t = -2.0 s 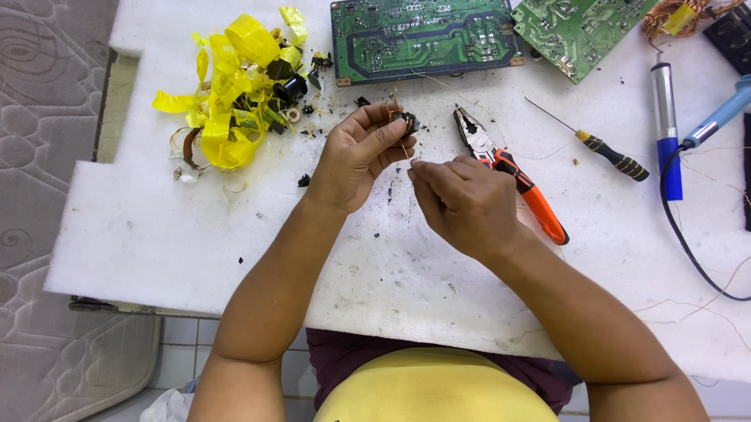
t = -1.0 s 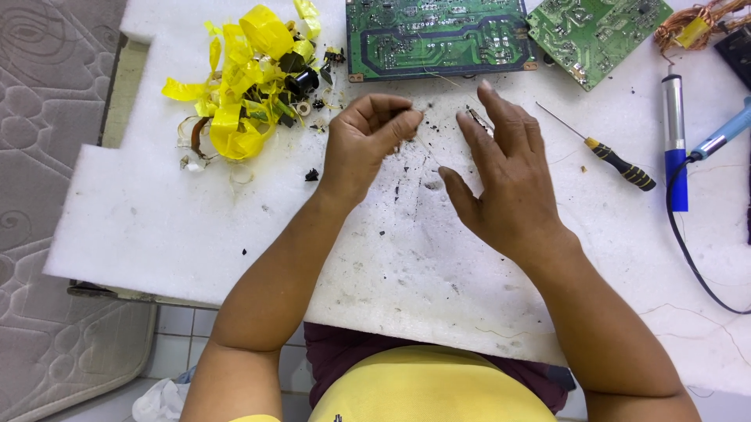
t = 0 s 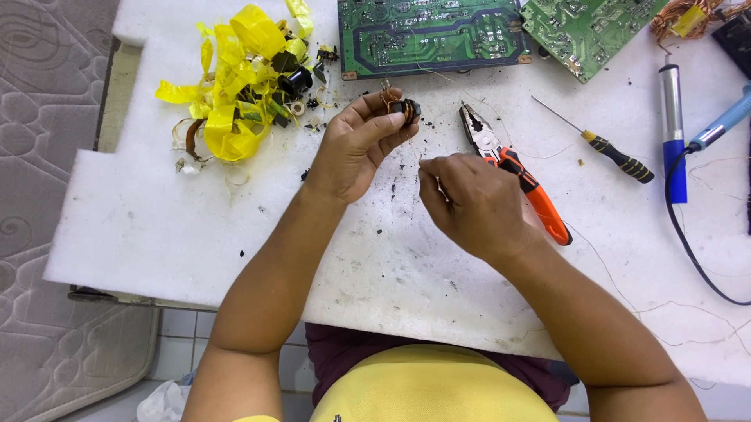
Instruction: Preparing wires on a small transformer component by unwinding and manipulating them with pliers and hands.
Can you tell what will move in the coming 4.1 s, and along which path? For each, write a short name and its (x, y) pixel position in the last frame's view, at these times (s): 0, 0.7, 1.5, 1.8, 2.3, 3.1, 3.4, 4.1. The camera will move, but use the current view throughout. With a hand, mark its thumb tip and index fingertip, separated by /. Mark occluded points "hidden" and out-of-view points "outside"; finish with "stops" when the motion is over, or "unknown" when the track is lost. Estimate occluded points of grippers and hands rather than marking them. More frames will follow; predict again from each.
small black transformer with copper wire: (406, 111) (389, 109) (418, 123) (421, 125) (416, 113) (428, 120) (425, 118) (407, 117)
left hand: (398, 116)/(399, 95) (383, 101)/(383, 82) (412, 121)/(408, 109) (414, 131)/(422, 117) (405, 113)/(405, 90) (434, 142)/(424, 94) (422, 131)/(421, 102) (402, 127)/(406, 112)
right hand: (428, 166)/(428, 170) (438, 163)/(438, 158) (422, 168)/(423, 170) (457, 141)/(454, 141) (417, 170)/(430, 148) (441, 140)/(434, 134) (437, 141)/(426, 137) (476, 119)/(468, 119)

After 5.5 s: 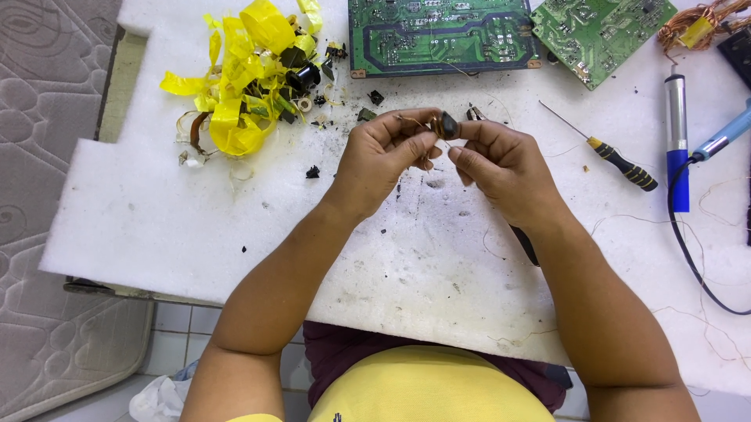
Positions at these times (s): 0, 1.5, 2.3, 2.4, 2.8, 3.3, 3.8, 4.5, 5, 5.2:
small black transformer with copper wire: (444, 125) (439, 122) (422, 117) (426, 123) (425, 124) (438, 130) (431, 122) (421, 117) (433, 122) (429, 119)
left hand: (430, 132)/(434, 111) (426, 128)/(429, 106) (406, 109)/(413, 113) (410, 111)/(415, 114) (413, 115)/(419, 110) (439, 134)/(433, 116) (417, 118)/(429, 117) (421, 124)/(418, 103) (426, 130)/(432, 103) (426, 131)/(428, 108)
right hand: (450, 150)/(442, 133) (444, 149)/(436, 144) (447, 154)/(439, 155) (458, 147)/(451, 146) (457, 160)/(446, 149) (449, 146)/(442, 149) (460, 135)/(453, 139) (474, 135)/(467, 135) (443, 173)/(475, 111) (494, 171)/(521, 106)

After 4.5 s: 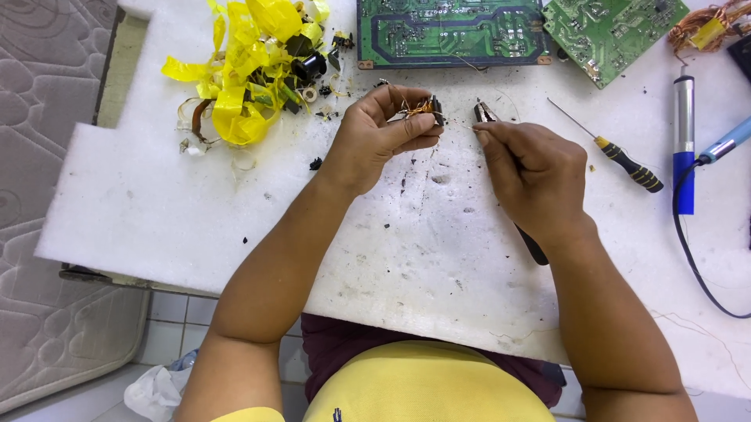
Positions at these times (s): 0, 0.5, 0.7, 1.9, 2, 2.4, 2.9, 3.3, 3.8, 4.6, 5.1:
small black transformer with copper wire: (431, 111) (442, 116) (439, 113) (457, 162) (443, 142) (425, 107) (446, 120) (430, 103) (467, 172) (455, 123) (449, 119)
left hand: (430, 118)/(428, 97) (435, 125)/(442, 97) (435, 126)/(438, 102) (444, 158)/(453, 144) (434, 145)/(443, 131) (419, 123)/(420, 83) (440, 133)/(445, 103) (420, 108)/(426, 92) (450, 175)/(462, 158) (445, 139)/(448, 117) (435, 130)/(436, 111)
right hand: (484, 131)/(478, 132) (451, 169)/(487, 107) (508, 168)/(539, 102) (510, 102)/(501, 99) (508, 109)/(498, 106) (488, 157)/(483, 149) (462, 142)/(466, 138) (446, 157)/(450, 162) (510, 100)/(505, 100) (483, 164)/(496, 115) (468, 161)/(461, 164)

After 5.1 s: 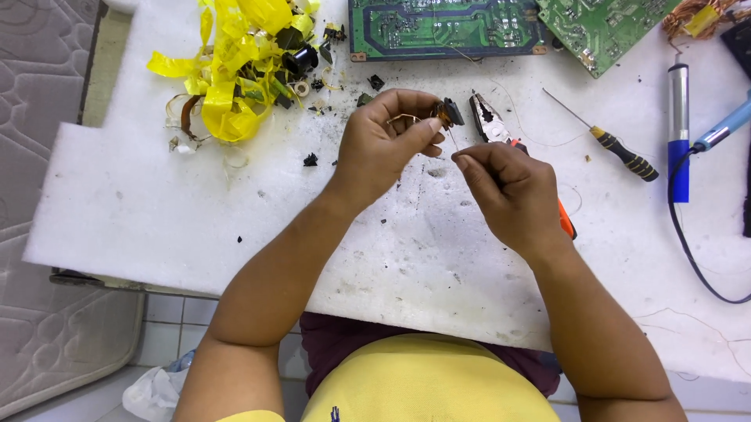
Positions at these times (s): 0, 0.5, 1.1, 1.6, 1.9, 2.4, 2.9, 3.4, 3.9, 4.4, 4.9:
small black transformer with copper wire: (447, 114) (466, 172) (465, 174) (463, 150) (457, 147) (442, 136) (444, 129) (432, 120) (458, 158) (467, 168) (478, 156)
left hand: (433, 124)/(434, 106) (449, 177)/(462, 160) (460, 184)/(474, 164) (464, 165)/(470, 138) (462, 163)/(459, 132) (444, 128)/(447, 115) (426, 113)/(432, 104) (412, 110)/(421, 103) (445, 149)/(452, 136) (461, 174)/(469, 162) (463, 162)/(477, 154)
right hand: (466, 156)/(459, 159) (509, 122)/(503, 114) (485, 163)/(478, 151) (509, 165)/(501, 159) (489, 170)/(496, 163) (454, 182)/(452, 183) (483, 145)/(481, 144) (505, 135)/(504, 131) (480, 156)/(478, 142) (499, 144)/(489, 142) (493, 163)/(496, 156)

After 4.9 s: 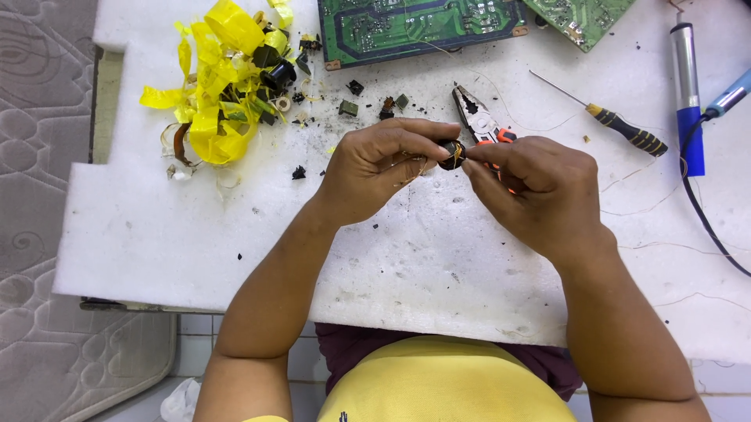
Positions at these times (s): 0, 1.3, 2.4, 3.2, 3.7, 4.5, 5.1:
small black transformer with copper wire: (451, 154) (413, 124) (409, 137) (431, 149) (426, 147) (415, 152) (418, 144)
left hand: (436, 162)/(448, 152) (425, 142)/(422, 106) (421, 132)/(415, 118) (438, 149)/(437, 143) (430, 137)/(426, 143) (428, 138)/(426, 143) (428, 135)/(431, 135)
right hand: (468, 159)/(469, 152) (485, 154)/(484, 147) (462, 159)/(461, 155) (455, 150)/(449, 144) (446, 155)/(443, 152) (452, 146)/(449, 134) (457, 147)/(459, 143)

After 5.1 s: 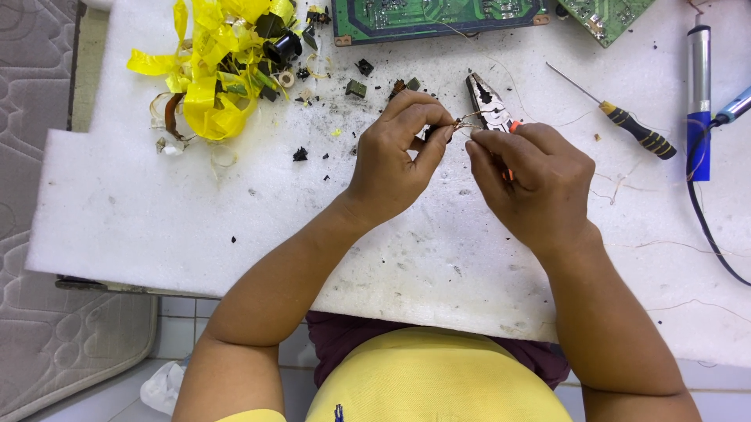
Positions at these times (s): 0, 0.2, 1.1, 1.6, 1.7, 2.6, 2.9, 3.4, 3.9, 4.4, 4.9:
small black transformer with copper wire: (435, 134) (441, 136) (438, 145) (437, 150) (436, 150) (444, 140) (437, 144) (463, 148) (433, 152) (423, 140) (444, 151)
left hand: (446, 125)/(450, 124) (452, 126)/(455, 127) (453, 132)/(451, 135) (453, 139)/(448, 145) (452, 140)/(449, 144) (447, 131)/(447, 137) (453, 129)/(454, 133) (471, 147)/(472, 138) (455, 147)/(455, 144) (443, 130)/(440, 137) (451, 129)/(460, 121)
right hand: (476, 139)/(478, 135) (479, 137)/(479, 135) (483, 133)/(489, 134) (488, 131)/(490, 134) (485, 136)/(486, 138) (482, 135)/(472, 132) (487, 122)/(475, 124) (490, 131)/(497, 126) (470, 142)/(477, 139) (467, 146)/(466, 149) (474, 135)/(471, 135)

